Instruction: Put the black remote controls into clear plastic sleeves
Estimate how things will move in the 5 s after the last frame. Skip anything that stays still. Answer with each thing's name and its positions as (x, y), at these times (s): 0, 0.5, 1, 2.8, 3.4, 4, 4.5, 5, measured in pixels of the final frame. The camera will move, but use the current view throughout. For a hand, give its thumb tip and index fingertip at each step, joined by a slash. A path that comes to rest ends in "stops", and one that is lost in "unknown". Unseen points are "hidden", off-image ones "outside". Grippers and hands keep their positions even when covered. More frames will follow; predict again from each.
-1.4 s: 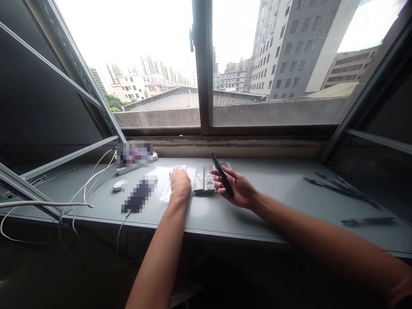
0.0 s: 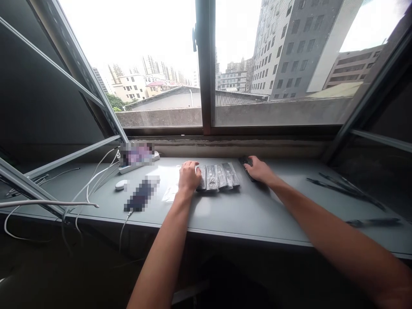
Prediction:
black remote control: (248, 166) (239, 169) stops
black remote control: (231, 176) (231, 176) (230, 175) (216, 181) (219, 185) (219, 187) (215, 184) (227, 175)
clear plastic sleeve: (231, 175) (231, 175) (230, 174) (217, 183) (216, 180) (213, 177) (191, 165) (194, 173)
left hand: (197, 168)/(200, 164) (197, 168)/(200, 165) (198, 169)/(201, 166) (205, 158)/(205, 172) (207, 159)/(206, 170) (210, 162)/(207, 176) (175, 155)/(181, 157) (183, 157)/(186, 156)
right hand: (245, 163)/(248, 158) (240, 168)/(241, 167) (228, 173)/(236, 180) (216, 183)/(216, 187) (214, 183)/(215, 191) (214, 182)/(214, 190) (217, 184)/(218, 190) (224, 179)/(218, 168)

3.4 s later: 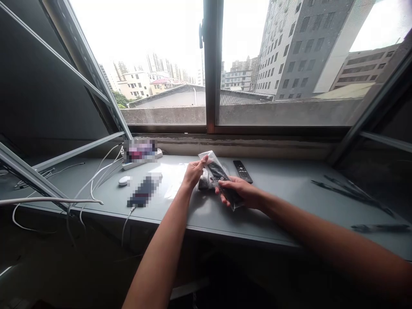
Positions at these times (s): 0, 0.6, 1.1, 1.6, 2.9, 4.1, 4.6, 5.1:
black remote control: (224, 184) (225, 186) (221, 183) (235, 174) (229, 192) (231, 170) (230, 168) (230, 174)
clear plastic sleeve: (220, 179) (217, 175) (194, 163) (197, 171) (177, 173) (174, 181) stops
left hand: (210, 157)/(209, 169) (214, 161)/(210, 175) (179, 153)/(184, 155) (186, 155)/(189, 154) (178, 163)/(174, 159) (201, 156)/(206, 160) (204, 156)/(209, 162) (204, 156)/(208, 162)
right hand: (217, 181)/(217, 190) (217, 181)/(217, 189) (220, 183)/(221, 189) (228, 178)/(222, 167) (217, 194)/(209, 196) (230, 163)/(224, 167) (229, 167)/(224, 165) (224, 174)/(220, 170)

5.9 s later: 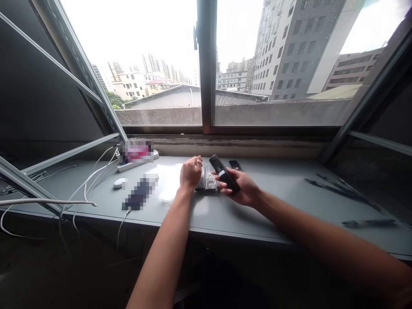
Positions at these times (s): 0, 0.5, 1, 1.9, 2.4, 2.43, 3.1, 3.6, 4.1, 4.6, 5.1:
black remote control: (221, 175) (221, 175) (221, 175) (221, 177) (220, 169) (220, 169) (212, 168) (212, 177) (215, 178) (220, 185) (225, 188)
clear plastic sleeve: (221, 174) (221, 174) (221, 174) (221, 176) (220, 169) (220, 169) (210, 167) (213, 180) (214, 180) (212, 175) (213, 170)
left hand: (199, 157)/(203, 164) (199, 157)/(203, 163) (199, 158)/(203, 165) (201, 160)/(205, 167) (216, 162)/(217, 157) (216, 161)/(216, 157) (203, 152)/(206, 159) (199, 152)/(207, 160) unknown
right hand: (224, 170)/(217, 169) (218, 179)/(222, 171) (232, 171)/(228, 163) (222, 185)/(222, 186) (224, 170)/(227, 169) (223, 171)/(226, 171) (214, 187)/(212, 184) (212, 188)/(212, 191) (213, 187)/(213, 188) (214, 186)/(214, 187) (213, 184)/(214, 186)

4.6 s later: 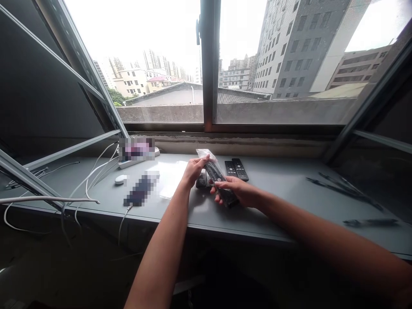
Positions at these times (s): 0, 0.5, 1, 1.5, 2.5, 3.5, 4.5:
black remote control: (221, 183) (226, 186) (235, 178) (229, 191) (232, 199) (232, 191) (229, 192)
clear plastic sleeve: (214, 173) (214, 168) (192, 158) (202, 164) (204, 163) (205, 162) (174, 178)
left hand: (210, 155)/(214, 163) (214, 158)/(215, 169) (178, 153)/(180, 156) (202, 154)/(208, 154) (198, 156)/(196, 153) (196, 148)/(206, 150) (182, 164)/(174, 156)
right hand: (215, 183)/(215, 185) (215, 181)/(215, 184) (222, 169)/(222, 173) (216, 188)/(207, 188) (221, 200)/(208, 198) (220, 185)/(208, 186) (216, 185)/(207, 188)

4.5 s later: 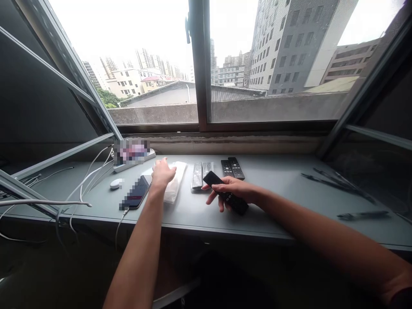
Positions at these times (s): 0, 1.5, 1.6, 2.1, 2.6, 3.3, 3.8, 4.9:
black remote control: (225, 192) (225, 171) (227, 173) (223, 172) (225, 171) (220, 169) (218, 168) (220, 161)
left hand: (178, 166)/(169, 157) (195, 155)/(195, 148) (195, 155)/(194, 149) (195, 154)/(195, 148) (193, 154)/(195, 149) (193, 153)/(197, 149) (193, 154)/(197, 150) (194, 153)/(199, 152)
right hand: (211, 186)/(203, 189) (226, 162)/(217, 163) (228, 162)/(217, 163) (227, 163)/(217, 165) (227, 162)/(216, 163) (223, 166)/(215, 166) (219, 173)/(217, 166) (222, 163)/(214, 163)

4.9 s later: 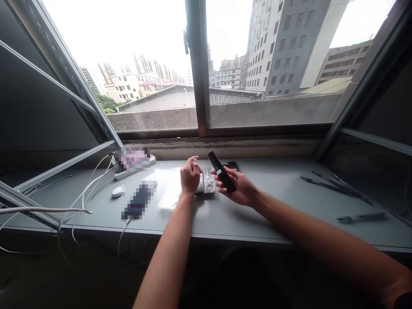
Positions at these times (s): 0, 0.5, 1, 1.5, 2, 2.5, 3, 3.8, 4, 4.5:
black remote control: (221, 173) (223, 174) (222, 173) (221, 183) (216, 186) (216, 186) (216, 186) hidden hidden hidden
black remote control: (209, 181) (209, 181) (209, 181) (209, 181) (209, 181) (209, 181) (210, 173) (214, 179) (214, 180) (217, 186)
left hand: (195, 160)/(200, 158) (200, 158)/(210, 166) (197, 158)/(205, 167) (206, 155)/(206, 165) (201, 163)/(203, 170) (203, 162)/(206, 167) (205, 160)/(197, 153) (205, 157)/(206, 168) (203, 157)/(203, 167) (204, 158)/(202, 170)
right hand: (222, 170)/(215, 169) (223, 168)/(214, 170) (219, 167)/(217, 167) (216, 174)/(212, 170) (209, 184)/(210, 179) (208, 190)/(206, 192) (214, 184)/(213, 184) (210, 190)/(212, 187) (209, 190)/(212, 188) (209, 186)/(212, 187)

